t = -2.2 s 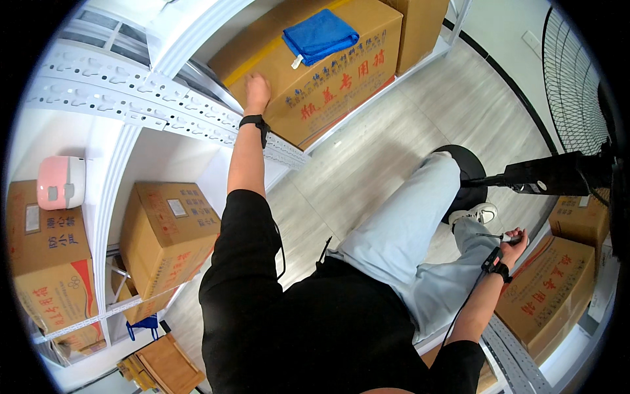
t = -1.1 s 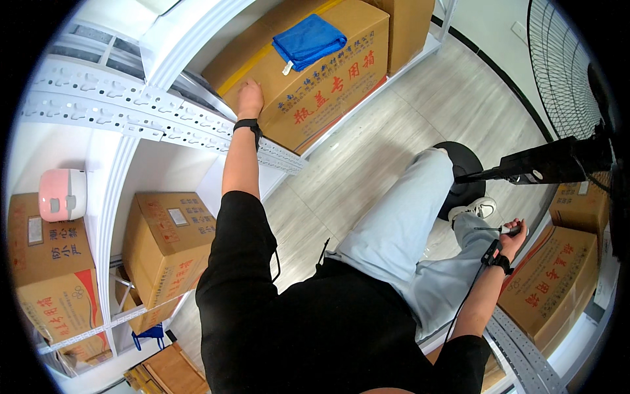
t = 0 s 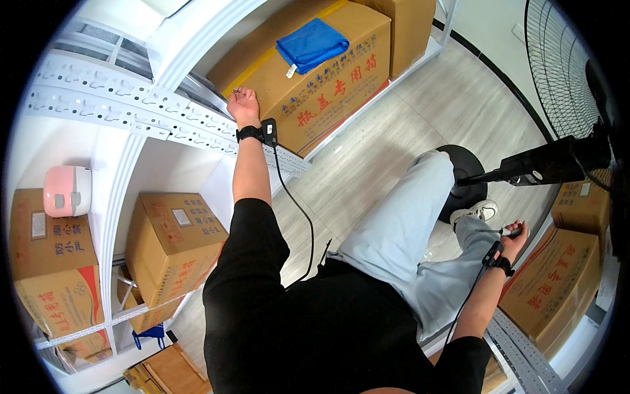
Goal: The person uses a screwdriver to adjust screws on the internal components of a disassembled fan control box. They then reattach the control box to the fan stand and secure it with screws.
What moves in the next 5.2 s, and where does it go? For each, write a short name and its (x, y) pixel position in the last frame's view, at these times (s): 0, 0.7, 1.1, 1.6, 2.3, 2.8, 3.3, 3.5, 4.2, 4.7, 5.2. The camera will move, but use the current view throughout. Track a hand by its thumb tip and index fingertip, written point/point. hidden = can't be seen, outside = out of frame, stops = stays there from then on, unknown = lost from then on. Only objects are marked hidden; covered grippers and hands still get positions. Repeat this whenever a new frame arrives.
left hand: (230, 90)/(235, 90) (265, 91)/(256, 97) (266, 88)/(260, 90) (245, 83)/(246, 86) (257, 87)/(254, 89) (257, 93)/(256, 94) (237, 88)/(239, 86) (237, 87)/(240, 90) (248, 83)/(250, 84) (260, 83)/(254, 88) (262, 82)/(260, 81)

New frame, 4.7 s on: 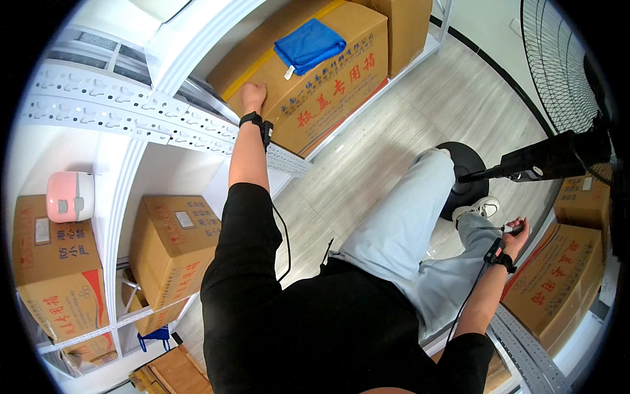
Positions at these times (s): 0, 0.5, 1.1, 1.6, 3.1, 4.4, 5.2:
gray and white screwdriver: (512, 229) (510, 229) (511, 229) (512, 230) (512, 231) (514, 215) (520, 216)
bunch of small screws: hidden hidden (241, 90) hidden (251, 91) hidden (486, 171)
left hand: (260, 84)/(255, 89) (262, 83)/(260, 82) (238, 82)/(240, 84) (254, 79)/(252, 83) (245, 81)/(248, 86) (356, 72)/(353, 78) (489, 164)/(490, 166)

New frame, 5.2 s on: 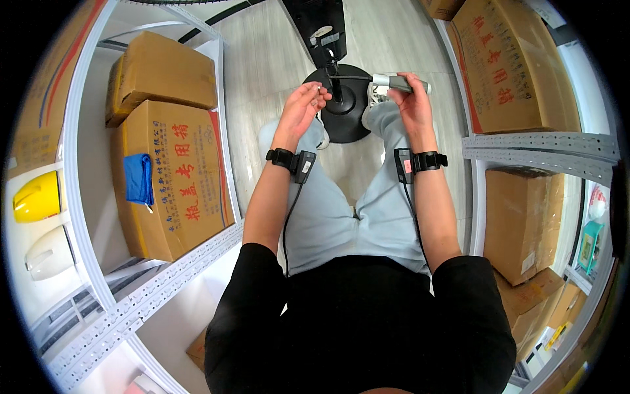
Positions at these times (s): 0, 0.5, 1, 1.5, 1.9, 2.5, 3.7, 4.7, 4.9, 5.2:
gray and white screwdriver: (390, 82) (380, 86) (372, 91) (357, 111) (354, 111) (351, 107) (353, 97) stops
left hand: (313, 85)/(319, 84) (315, 85)/(322, 83) (308, 78)/(315, 80) (323, 72)/(328, 73) (325, 70)/(332, 70) (320, 70)/(319, 56) (324, 69)/(320, 50) stops
right hand: (410, 76)/(399, 74) (397, 79)/(391, 78) (382, 95)/(386, 86) (361, 121)/(365, 120) (359, 120)/(360, 120) (359, 115)/(355, 120) (366, 101)/(360, 107) stops

